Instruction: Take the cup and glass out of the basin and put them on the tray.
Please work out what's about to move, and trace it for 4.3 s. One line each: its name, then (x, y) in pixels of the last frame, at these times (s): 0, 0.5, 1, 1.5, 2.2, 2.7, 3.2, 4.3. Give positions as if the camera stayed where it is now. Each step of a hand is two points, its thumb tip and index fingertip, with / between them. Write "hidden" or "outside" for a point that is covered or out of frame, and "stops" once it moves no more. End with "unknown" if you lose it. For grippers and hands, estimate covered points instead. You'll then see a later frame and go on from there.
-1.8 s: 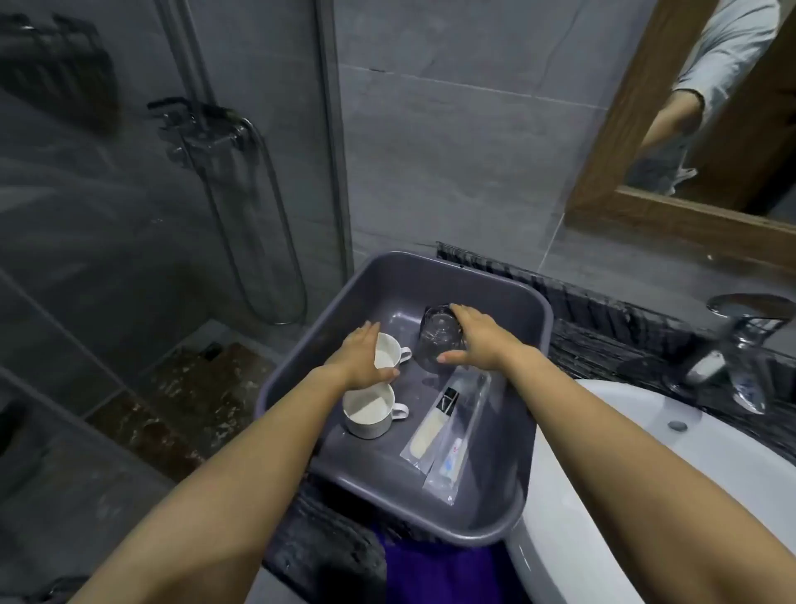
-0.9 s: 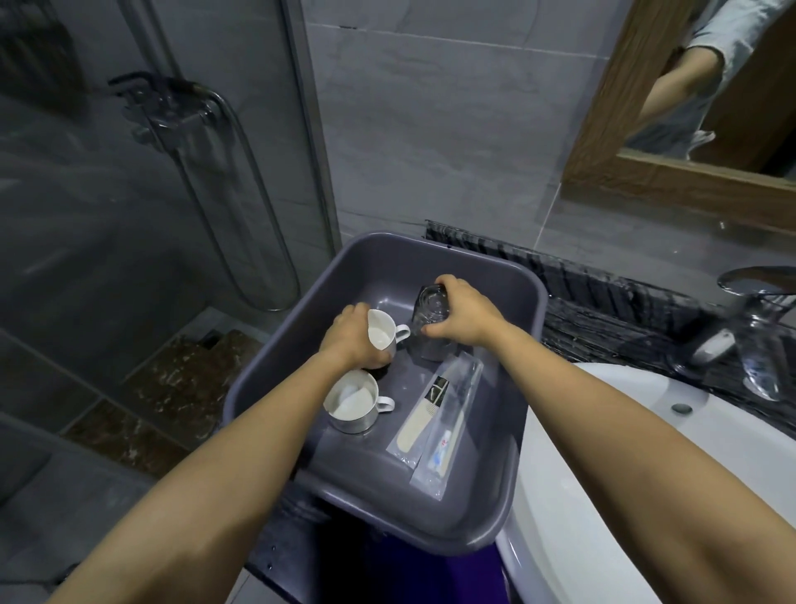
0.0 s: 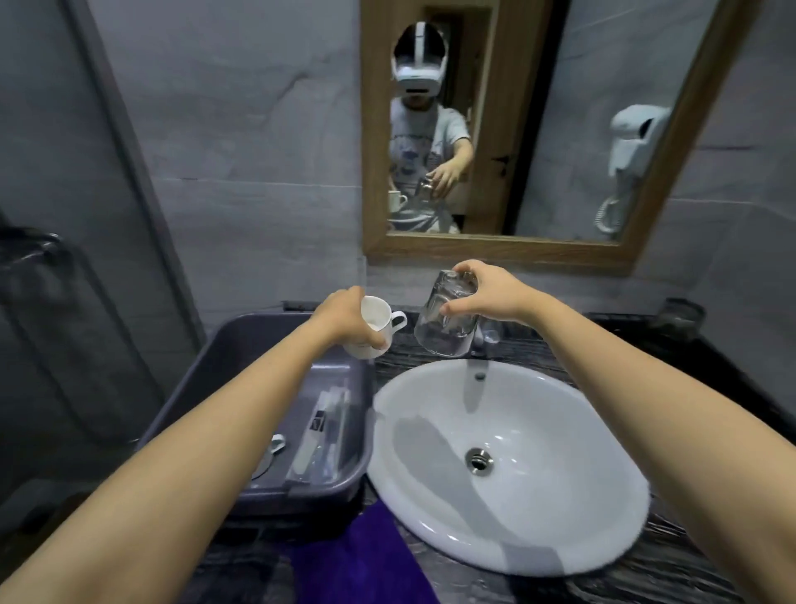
clear faceted drinking glass: (448, 314) (626, 333) (678, 326) (639, 317) (623, 319) (628, 317) (653, 308) (653, 308)
white ceramic cup: (372, 326) (539, 334) (600, 329) (581, 332) (589, 335) (595, 334) (641, 325) (713, 354)
left hand: (386, 340)/(365, 304) (558, 350)/(530, 317) (620, 344)/(588, 309) (599, 344)/(570, 314) (614, 345)/(580, 323) (620, 344)/(588, 319) (661, 336)/(633, 305) (733, 367)/(708, 339)
right hand: (438, 310)/(451, 268) (624, 325)/(632, 287) (673, 322)/(684, 290) (631, 312)/(649, 287) (617, 317)/(632, 292) (621, 318)/(635, 285) (681, 318)/(668, 314) (743, 356)/(734, 355)

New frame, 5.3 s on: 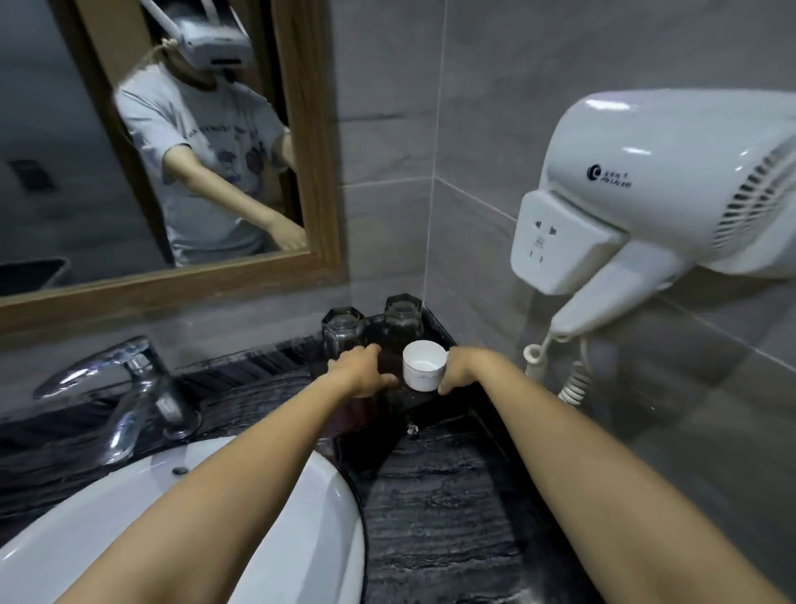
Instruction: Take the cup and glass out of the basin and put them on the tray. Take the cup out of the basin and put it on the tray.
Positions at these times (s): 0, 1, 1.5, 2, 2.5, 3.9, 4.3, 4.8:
white ceramic cup: hidden outside outside outside outside outside outside (54, 445)
wrapped comb with black label: hidden outside outside outside outside outside outside (197, 409)
wrapped toothbrush set: hidden outside outside outside outside outside outside (206, 436)
left hand: (395, 378)/(375, 348) outside outside outside outside outside outside (99, 439)/(103, 368)
right hand: (439, 393)/(453, 363) outside outside outside outside outside outside (171, 420)/(229, 416)

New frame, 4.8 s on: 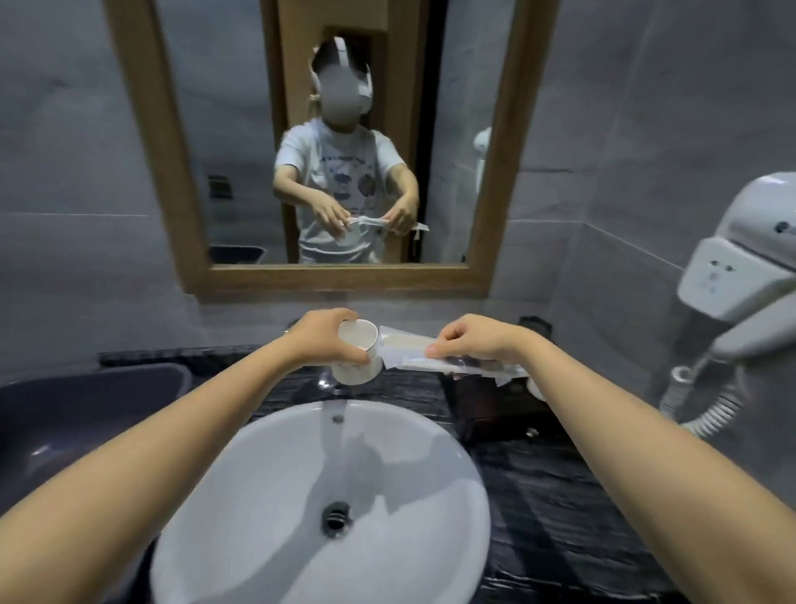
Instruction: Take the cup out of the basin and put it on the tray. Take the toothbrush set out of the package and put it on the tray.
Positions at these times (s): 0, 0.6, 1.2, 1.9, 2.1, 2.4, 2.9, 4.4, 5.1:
white ceramic cup: (357, 351) (482, 377) (500, 383) (508, 380) stops
wrapped comb with black label: (435, 351) (568, 393) (581, 417) (558, 409) (533, 406) (512, 391) (482, 401) (521, 429) (545, 436)
wrapped toothbrush set: (450, 366) (583, 411) (593, 439) (567, 431) (545, 424) (517, 410) (487, 417) (518, 446) (539, 455)
dark amenity tray drawer: (525, 427) (525, 427) (525, 427) (525, 427) (525, 427) (524, 426) (524, 424) (555, 458) (559, 472)
left hand: (372, 357)/(359, 317) (499, 384)/(477, 351) (515, 390)/(495, 360) (539, 378)/(528, 385) (522, 372)/(525, 373) (495, 363)/(494, 361) (464, 373)/(460, 373) (502, 395)/(496, 389) (523, 402)/(524, 397)
right hand: (418, 355)/(449, 362) (557, 390)/(591, 400) (575, 412)/(592, 434) (547, 396)/(545, 421) (524, 399)/(520, 414) (531, 385)/(523, 399) (529, 430)/(537, 433) (573, 486)/(575, 467) (591, 497)/(581, 491)

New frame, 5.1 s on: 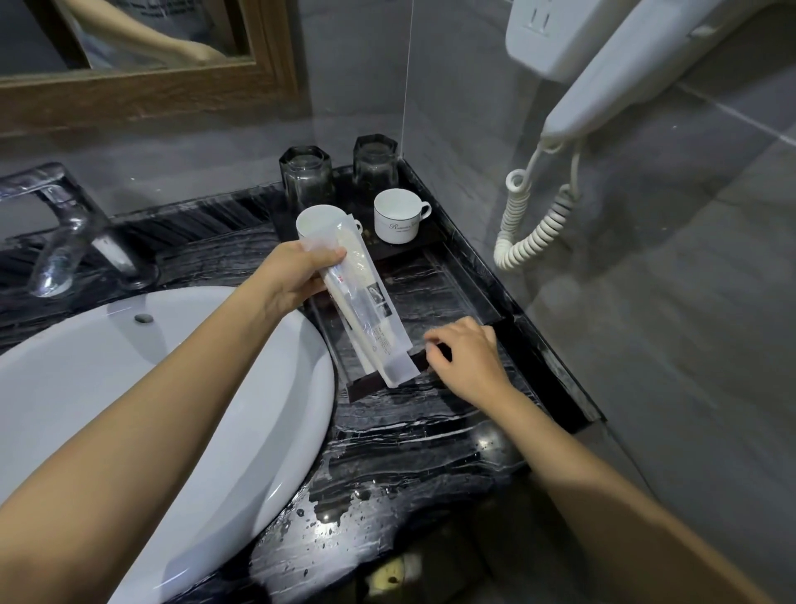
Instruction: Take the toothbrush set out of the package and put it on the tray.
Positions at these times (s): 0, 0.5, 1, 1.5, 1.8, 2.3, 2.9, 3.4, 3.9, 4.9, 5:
wrapped comb with black label: (368, 290) (392, 259) (405, 303) (373, 302) (370, 302) (371, 301) (360, 274) stops
wrapped toothbrush set: (361, 314) (384, 307) (327, 298) (305, 306) (303, 308) (307, 312) (324, 303) (377, 255) (364, 246) (358, 280) (357, 278)
left hand: (344, 254)/(346, 246) (349, 255)/(360, 246) (290, 246)/(300, 235) (271, 258)/(280, 248) (269, 260)/(277, 249) (275, 264)/(284, 254) (288, 252)/(298, 242) (349, 227)/(352, 224) (338, 229)/(332, 225) (312, 287)/(319, 274) (311, 286)/(315, 274)
right hand: (427, 339)/(422, 333) (410, 290)/(406, 303) (408, 313)/(422, 314) (391, 313)/(396, 320) (396, 314)/(396, 312) (393, 315)/(392, 310) (395, 286)/(397, 302) (398, 283)/(399, 278) (409, 284)/(403, 292) (422, 264)/(416, 268) (430, 264)/(421, 276)

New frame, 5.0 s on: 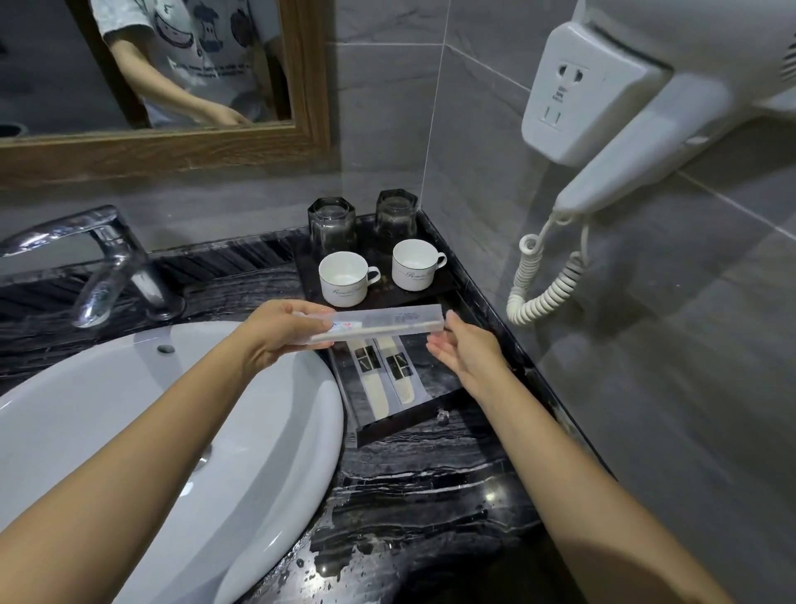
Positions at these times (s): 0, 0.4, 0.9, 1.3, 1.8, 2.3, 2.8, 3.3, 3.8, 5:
wrapped toothbrush set: (373, 324) (409, 316) (412, 336) (418, 337) (430, 348) (412, 336) (411, 336) (413, 336) (414, 339) (421, 333)
left hand: (330, 330)/(334, 319) (394, 359)/(399, 348) (413, 366)/(412, 358) (413, 371)/(413, 360) (378, 340)/(376, 327) (343, 344)/(335, 319) (340, 347)/(335, 319) (340, 344)/(335, 317) (338, 347)/(334, 317) (345, 341)/(333, 311)
right hand: (444, 315)/(434, 325) (405, 314)/(400, 319) (418, 331)/(418, 329) (434, 337)/(433, 335) (444, 352)/(444, 349) (418, 343)/(418, 343) (413, 352)/(418, 343) (426, 341)/(427, 344) (432, 342)/(434, 329) (438, 405)/(455, 402)

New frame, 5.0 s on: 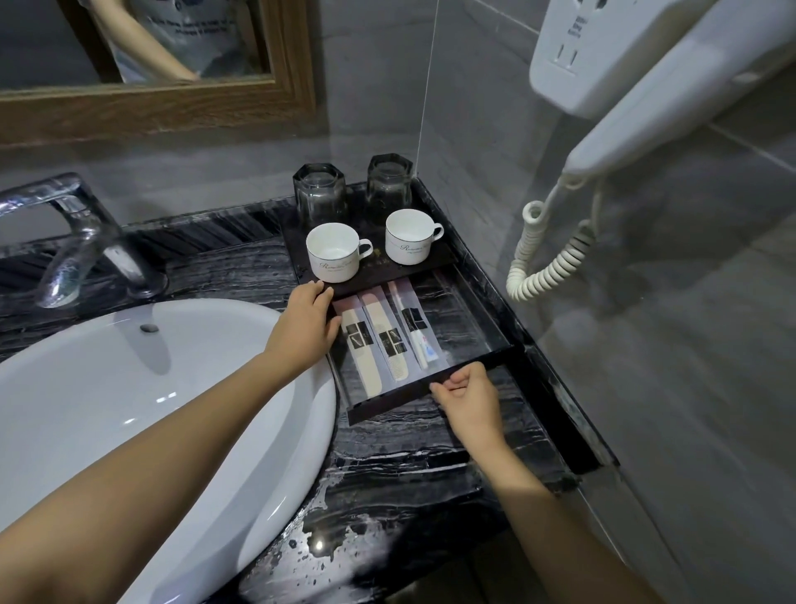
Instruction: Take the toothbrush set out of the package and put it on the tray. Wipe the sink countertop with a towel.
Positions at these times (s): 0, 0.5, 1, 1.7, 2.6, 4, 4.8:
dark amenity tray drawer: (419, 341) (402, 312) (390, 293) stops
purple towel: hidden hidden hidden outside outside outside (370, 500)
left hand: (336, 318)/(323, 287) (336, 309)/(324, 288) (333, 316)/(323, 298) (319, 347)/(309, 305) outside outside (292, 546)/(319, 508)
right hand: (434, 384)/(452, 381) (413, 338)/(419, 334) (391, 302)/(395, 297) (363, 321)/(389, 294) outside/(29, 603) outside (378, 547)/(389, 545)

